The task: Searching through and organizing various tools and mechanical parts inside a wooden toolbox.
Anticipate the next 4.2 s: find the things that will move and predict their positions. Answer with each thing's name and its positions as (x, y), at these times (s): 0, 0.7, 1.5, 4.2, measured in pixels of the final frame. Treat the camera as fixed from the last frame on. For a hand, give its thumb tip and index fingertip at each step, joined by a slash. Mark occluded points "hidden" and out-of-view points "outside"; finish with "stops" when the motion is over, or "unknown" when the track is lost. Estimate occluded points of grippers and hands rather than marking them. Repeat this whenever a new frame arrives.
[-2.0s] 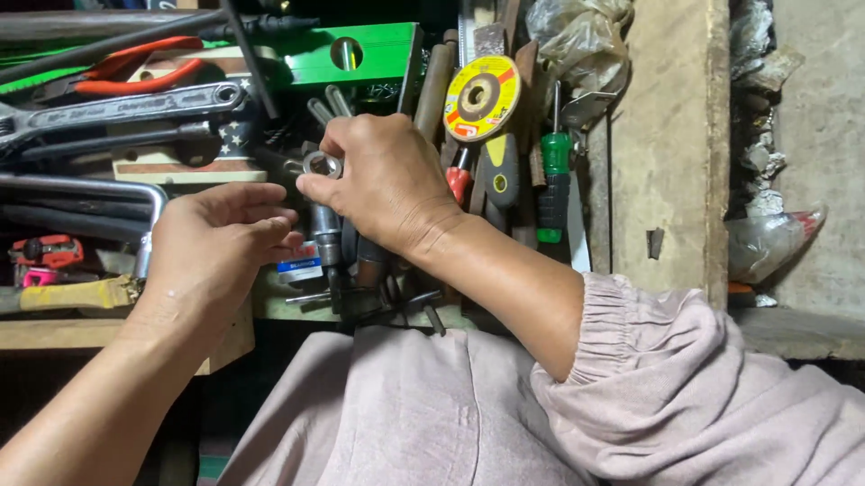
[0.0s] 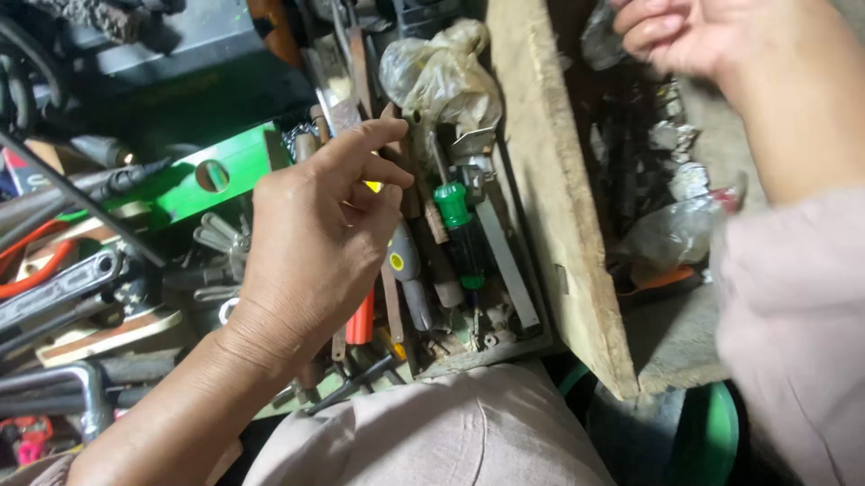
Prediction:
round ball bearing: hidden (329, 308) (220, 378) hidden
left hand: (387, 195)/(397, 127) (236, 300)/(322, 272) (210, 379)/(227, 378) (375, 84)/(419, 134)
right hand: outside (345, 321)/(354, 292) (305, 411)/(320, 395) (587, 50)/(584, 38)

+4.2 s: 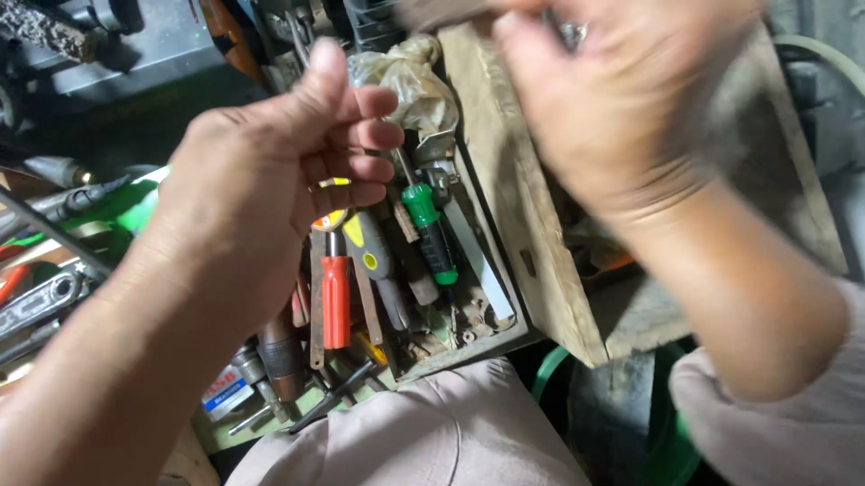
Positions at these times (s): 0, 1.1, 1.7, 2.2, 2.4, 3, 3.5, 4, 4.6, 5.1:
short rusty metal bar: (443, 11) (158, 345) hidden hidden hidden hidden hidden hidden hidden hidden
small screwdriver with dark translucent handle: hidden hidden hidden hidden (616, 186) (164, 412) (182, 395) (186, 386) (193, 366) hidden
left hand: (335, 63)/(380, 114) (143, 386)/(159, 381) (224, 319)/(261, 309) (314, 299)/(340, 295) (322, 317)/(354, 317) (204, 433)/(225, 425) (193, 426)/(200, 415) (276, 316)/(280, 292) (394, 248)/(399, 238) (341, 290)/(353, 282)
right hand: (526, 32)/(522, 16) (304, 396)/(307, 378) (627, 154)/(635, 145) (606, 144)/(621, 150) (629, 181)/(639, 199) (218, 462)/(253, 435) (271, 451)/(288, 432) (606, 163)/(615, 157) (589, 171)/(590, 165) (689, 72)/(679, 117)

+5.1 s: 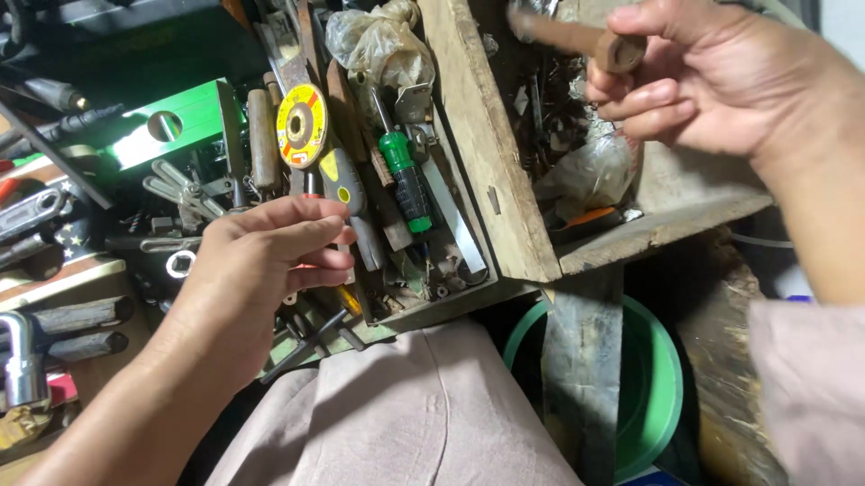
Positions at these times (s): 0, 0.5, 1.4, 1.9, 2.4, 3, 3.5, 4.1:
rusty threaded rod: (574, 38) (271, 181) (279, 131) stops
small metal bit: hidden hidden hidden hidden hidden hidden (571, 81) (355, 131)
left hand: (334, 221)/(344, 219) (223, 307)/(254, 305) (346, 170)/(353, 168) (364, 93)/(371, 101) (384, 73)/(390, 81) (385, 80)/(390, 86) (329, 133)/(340, 132) (294, 230)/(310, 224)
right hand: (612, 37)/(610, 76) (238, 285)/(252, 300) (546, 97)/(548, 66) (537, 67)/(524, 51) (542, 24)/(544, 34) (545, 113)/(518, 56) (573, 78)/(595, 59) (350, 143)/(363, 116)

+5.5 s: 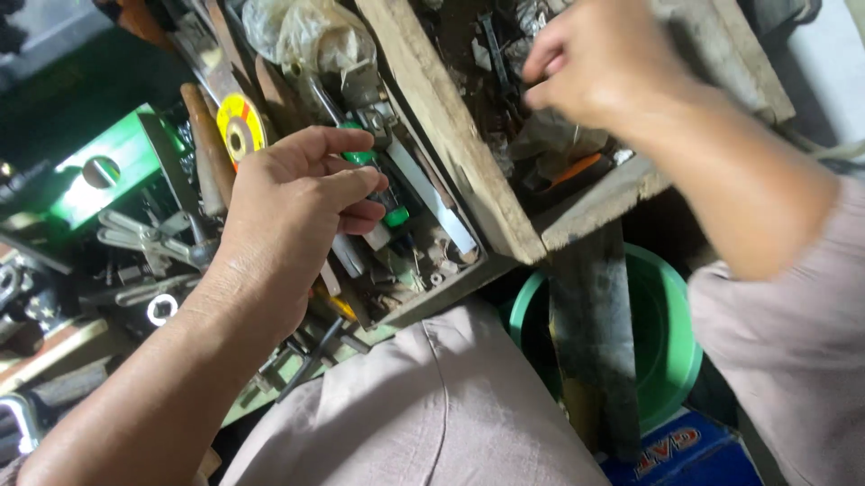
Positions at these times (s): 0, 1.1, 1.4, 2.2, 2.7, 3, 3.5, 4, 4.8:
steel tool with cylindrical head: hidden hidden hidden hidden (403, 115) (403, 173) stops
clear plastic bag with red print: (557, 138) (557, 138) (557, 138) (557, 138) (557, 138) (557, 138) (539, 154) hidden hidden
orange and black handled tool: (573, 170) (573, 170) (573, 170) (573, 170) (573, 170) (573, 170) (573, 170) (573, 170) (570, 82)
left hand: (371, 175)/(373, 145) (376, 127)/(379, 113) (364, 129)/(365, 117) (333, 178)/(335, 163) (412, 230)/(412, 196) (411, 251)/(389, 201) (433, 235)/(440, 178) (422, 240)/(516, 132) (496, 160)/(482, 64)
right hand: (536, 94)/(532, 75) (504, 60)/(500, 78) (522, 48)/(511, 71) (517, 64)/(533, 69) (420, 155)/(447, 140) (507, 141)/(554, 127) (546, 117)/(560, 113) (603, 151)/(603, 147) (590, 118)/(548, 98)

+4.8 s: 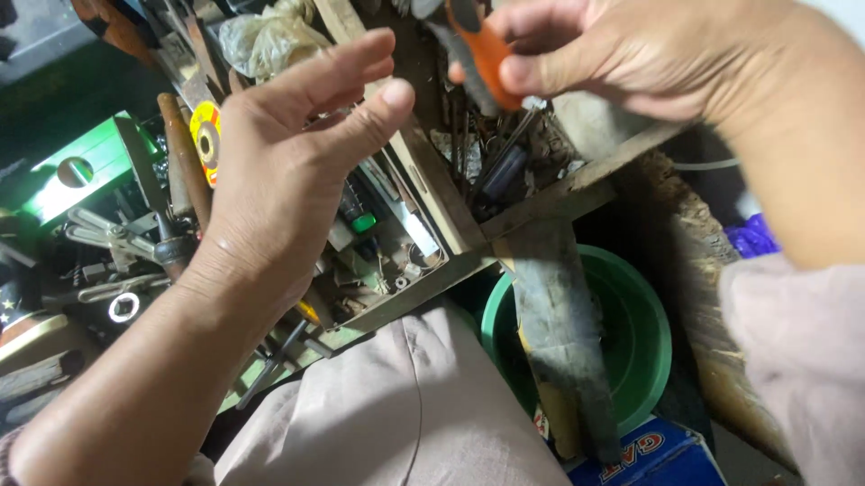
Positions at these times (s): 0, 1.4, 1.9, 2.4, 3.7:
orange and black handled tool: (480, 57) (256, 163) (213, 199) (173, 232) (173, 232)
thin steel rod: (514, 138) (514, 138) (514, 138) (503, 156) (354, 150)
left hand: (406, 115)/(389, 31) (182, 154)/(202, 148) (288, 156)/(256, 63) (359, 222)/(420, 112) (321, 176)/(319, 176)
right hand: (501, 88)/(467, 76) (467, 95)/(449, 91) (536, 144)/(514, 119) (537, 129)/(533, 122) (443, 78)/(458, 58)

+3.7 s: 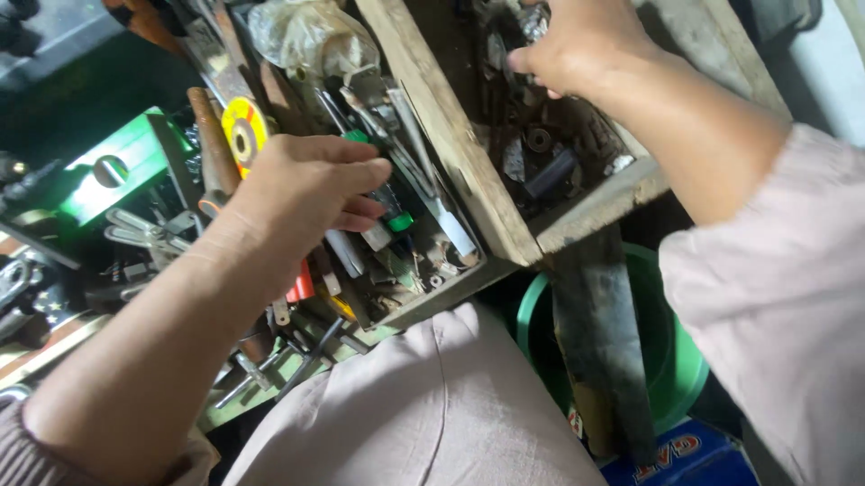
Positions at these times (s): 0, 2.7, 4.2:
left hand: (381, 162)/(375, 161) (442, 76)/outside (161, 141)/(172, 139)

